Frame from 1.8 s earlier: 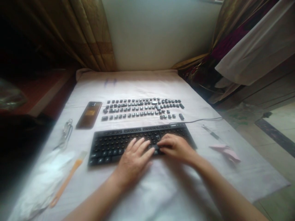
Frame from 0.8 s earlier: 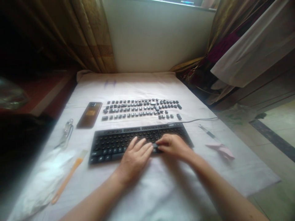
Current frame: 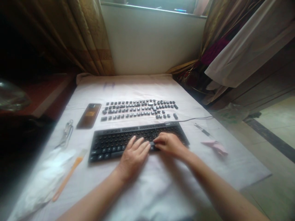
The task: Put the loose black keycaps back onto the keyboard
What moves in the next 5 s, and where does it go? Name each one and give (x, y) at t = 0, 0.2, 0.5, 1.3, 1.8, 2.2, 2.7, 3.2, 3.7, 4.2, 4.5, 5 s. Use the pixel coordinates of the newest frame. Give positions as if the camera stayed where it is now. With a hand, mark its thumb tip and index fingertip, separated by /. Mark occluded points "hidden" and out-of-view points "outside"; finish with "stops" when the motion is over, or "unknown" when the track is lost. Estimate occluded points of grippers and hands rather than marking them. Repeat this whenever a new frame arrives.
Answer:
wide black keycap: (152, 144) (153, 144) (152, 143) (152, 144) (154, 139) (151, 142) (152, 142) (153, 142) (153, 142) (156, 137) stops
left hand: (147, 153)/(151, 146) (147, 153)/(151, 144) (147, 153)/(150, 144) (147, 152)/(152, 146) (145, 155)/(150, 148) (146, 156)/(151, 148) (146, 156)/(152, 148) (148, 154)/(151, 144) (149, 154)/(152, 145) (148, 154)/(151, 144) (148, 154)/(152, 145) (156, 149)/(158, 139)
right hand: (157, 144)/(152, 143) (157, 144)/(153, 143) (158, 144)/(153, 142) (157, 145)/(153, 144) (159, 141)/(156, 139) (156, 144)/(152, 142) (157, 141)/(153, 143) (157, 141)/(153, 142) (155, 142)/(153, 144) (168, 131)/(165, 131) (179, 126)/(177, 125) (180, 126)/(177, 125)

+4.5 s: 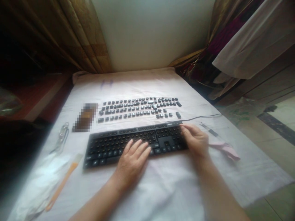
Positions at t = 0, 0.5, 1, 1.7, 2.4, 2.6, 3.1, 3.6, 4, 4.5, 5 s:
black keyboard: (138, 143) (138, 143) (138, 143) (138, 143) (138, 143) (138, 143) (138, 143) (129, 147) stops
small black keycap: (158, 117) (158, 117) (158, 117) (158, 117) (158, 116) (158, 117) (169, 113) (174, 129) (173, 135) (167, 145) (167, 146)
left hand: (147, 159)/(152, 149) (156, 154)/(157, 142) (153, 155)/(154, 145) (140, 153)/(144, 148) (141, 153)/(145, 148) (141, 152)/(145, 148) (141, 153)/(145, 149) (139, 156)/(142, 149) (142, 160)/(147, 154) (160, 162)/(165, 154) (167, 163)/(168, 149)
right hand: (182, 127)/(179, 126) (183, 127)/(180, 126) (182, 127)/(179, 126) (181, 127)/(178, 126) (159, 117)/(158, 114) (159, 117)/(157, 115) (169, 113)/(168, 112) (174, 130)/(174, 130) (173, 136)/(173, 135) (170, 147)/(166, 146) (169, 146)/(166, 146)

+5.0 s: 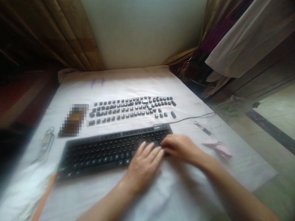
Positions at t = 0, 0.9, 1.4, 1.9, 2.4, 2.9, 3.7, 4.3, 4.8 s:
black keyboard: (120, 150) (126, 148) (131, 149) (131, 149) (130, 148) (130, 149) (132, 146) (133, 145) (132, 148)
smartphone: (74, 120) (74, 120) (74, 120) (74, 120) (73, 121) (78, 110) stops
eyeglasses: (47, 141) (47, 141) (47, 141) (47, 141) hidden hidden (65, 137) (65, 143) (65, 143)
crumpled white cloth: (25, 191) (25, 191) (25, 191) (25, 191) (25, 191) (25, 191) (25, 191) (35, 196) (38, 140)
orange-handled brush: (44, 196) (44, 196) (44, 196) (44, 196) (44, 196) (44, 196) (44, 196) (51, 181) hidden
left hand: (162, 166)/(164, 152) (161, 166)/(163, 153) (85, 153)/(82, 141) (83, 156)/(80, 144) (69, 135)/(68, 131) (71, 124)/(69, 118) (69, 145)/(68, 140) (46, 190)/(52, 169) (44, 129)/(40, 124)
right hand: (164, 148)/(161, 148) (175, 133)/(172, 132) (172, 135)/(171, 132) (174, 134)/(173, 130) stops

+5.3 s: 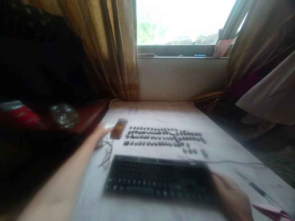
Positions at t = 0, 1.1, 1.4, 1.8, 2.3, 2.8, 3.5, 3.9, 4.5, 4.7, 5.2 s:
small black keycap: (185, 151) (185, 150) (185, 149) (210, 173) (206, 186) (206, 187) (205, 187) (205, 189) (204, 187) (205, 188) hidden
right hand: (212, 176)/(209, 173) (188, 151)/(185, 148) (187, 149)/(185, 148) (213, 176)/(209, 174) (212, 189)/(208, 188) (210, 189)/(206, 188) (210, 190)/(206, 188) (209, 191)/(205, 190) (208, 189)/(204, 188) (207, 188)/(203, 189) (212, 161)/(207, 162)

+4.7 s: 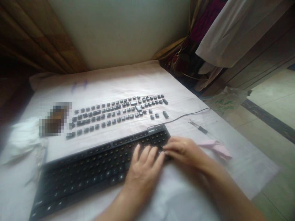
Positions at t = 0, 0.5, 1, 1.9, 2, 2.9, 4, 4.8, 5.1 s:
small black keycap: (152, 117) (152, 117) (153, 117) (170, 146) (170, 146) (170, 146) (168, 147) (169, 147) hidden
right hand: (165, 151)/(162, 151) (169, 124)/(166, 126) (154, 118)/(152, 115) (172, 149)/(169, 147) (172, 148)/(168, 148) (170, 146)/(168, 148) (169, 146)/(167, 149) (170, 147)/(167, 149) (171, 138)/(168, 141)

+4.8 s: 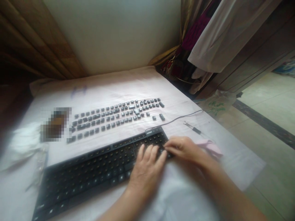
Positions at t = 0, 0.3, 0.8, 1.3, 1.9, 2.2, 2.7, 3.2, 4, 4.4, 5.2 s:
left hand: (161, 163)/(165, 152) (161, 164)/(165, 152) (162, 164)/(165, 152) (162, 164)/(166, 152) (162, 164)/(166, 152) (162, 164)/(166, 152) (162, 164)/(166, 152) (159, 167)/(164, 155) (143, 177)/(149, 164) (136, 180)/(143, 168) (126, 179)/(133, 170)
right hand: (166, 147)/(164, 150) (167, 139)/(165, 142) (158, 117)/(156, 115) (155, 118)/(153, 117) (155, 119)/(153, 117) (165, 115)/(162, 113) (167, 117)/(163, 116) (167, 117)/(163, 117) (172, 122)/(168, 122) (172, 126)/(169, 126) (164, 118)/(163, 116)

